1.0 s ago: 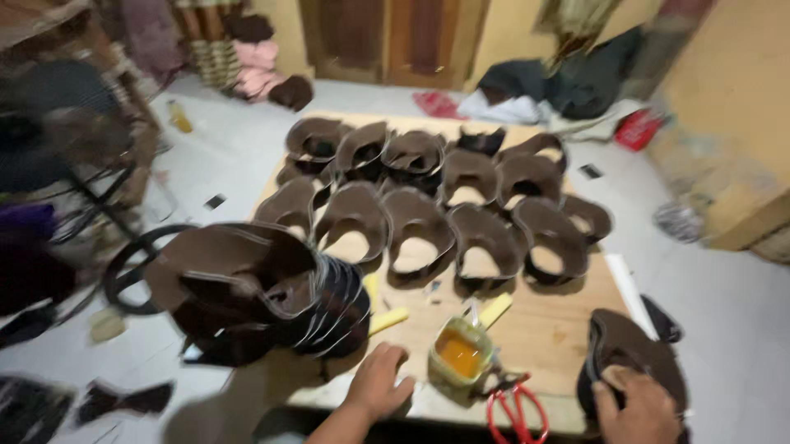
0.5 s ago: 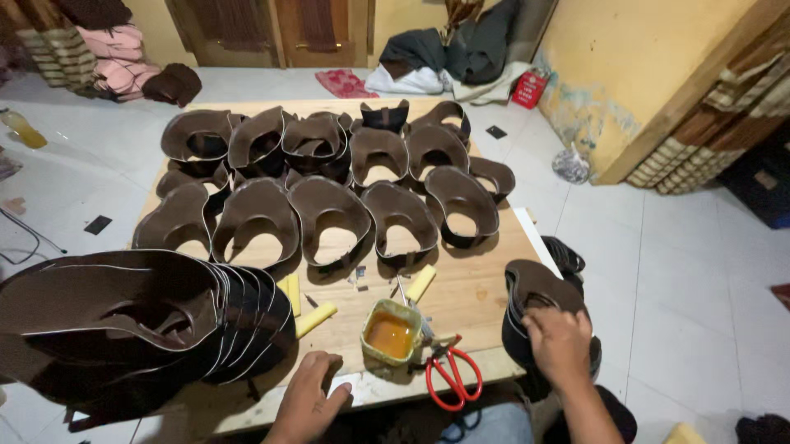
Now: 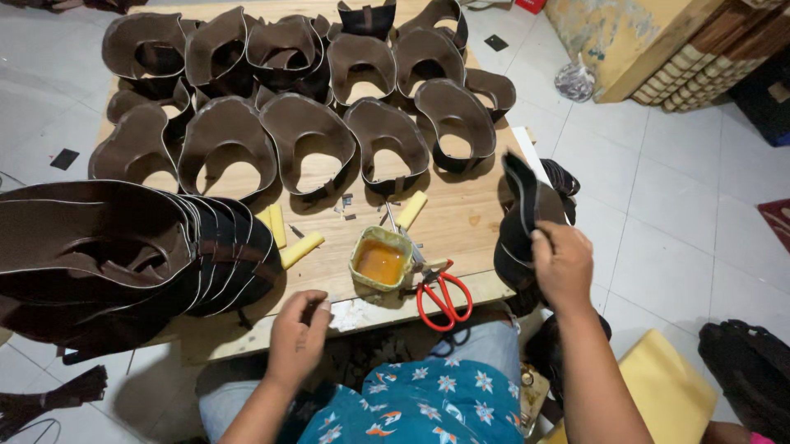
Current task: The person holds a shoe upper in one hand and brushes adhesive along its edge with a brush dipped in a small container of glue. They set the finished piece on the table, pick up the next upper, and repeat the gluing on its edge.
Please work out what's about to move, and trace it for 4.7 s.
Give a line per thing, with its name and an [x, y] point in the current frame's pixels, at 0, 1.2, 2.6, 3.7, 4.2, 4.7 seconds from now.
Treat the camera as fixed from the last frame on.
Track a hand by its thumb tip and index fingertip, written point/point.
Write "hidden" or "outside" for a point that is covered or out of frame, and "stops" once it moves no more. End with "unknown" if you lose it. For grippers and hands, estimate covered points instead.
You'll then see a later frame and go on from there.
black shoe upper with brown lining: [527, 205] [405, 260] [305, 340] [324, 326] [318, 327] [329, 335]
glue brush with red-tipped handle: [430, 273] hidden [451, 254] [405, 293] [406, 294] [391, 302]
left hand: [327, 306]/[325, 299] [351, 317]/[351, 286] [306, 326]/[318, 321] [334, 307]/[348, 302] [331, 312]/[344, 301] [329, 315]/[339, 304]
right hand: [536, 235]/[539, 226] [435, 328]/[430, 313] [435, 256]/[440, 245] [383, 306]/[383, 297] [381, 310]/[381, 297] [371, 319]/[373, 309]

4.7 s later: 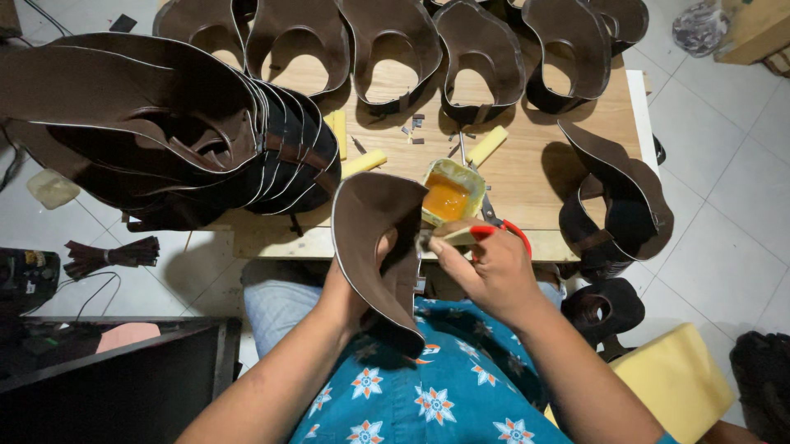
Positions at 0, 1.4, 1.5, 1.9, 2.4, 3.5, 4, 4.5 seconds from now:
black shoe upper with brown lining: [381, 257] [384, 274] [374, 273] [364, 274] [378, 269] [375, 281] [387, 276] [369, 290]
glue brush with red-tipped handle: [458, 237] [455, 245] [481, 220] [476, 190] [471, 228] [471, 241] [464, 256] [484, 183]
left hand: [386, 237]/[395, 228] [387, 233]/[391, 214] [382, 218]/[386, 211] [373, 225]/[376, 206] [400, 231]/[409, 220] [400, 236]/[406, 220] [397, 233]/[385, 208] [359, 236]/[363, 236]
right hand: [437, 251]/[439, 241] [441, 252]/[446, 245] [461, 228]/[465, 223] [461, 198]/[477, 186] [448, 241]/[448, 231] [445, 245]/[452, 225] [446, 266]/[447, 256] [470, 189]/[481, 182]

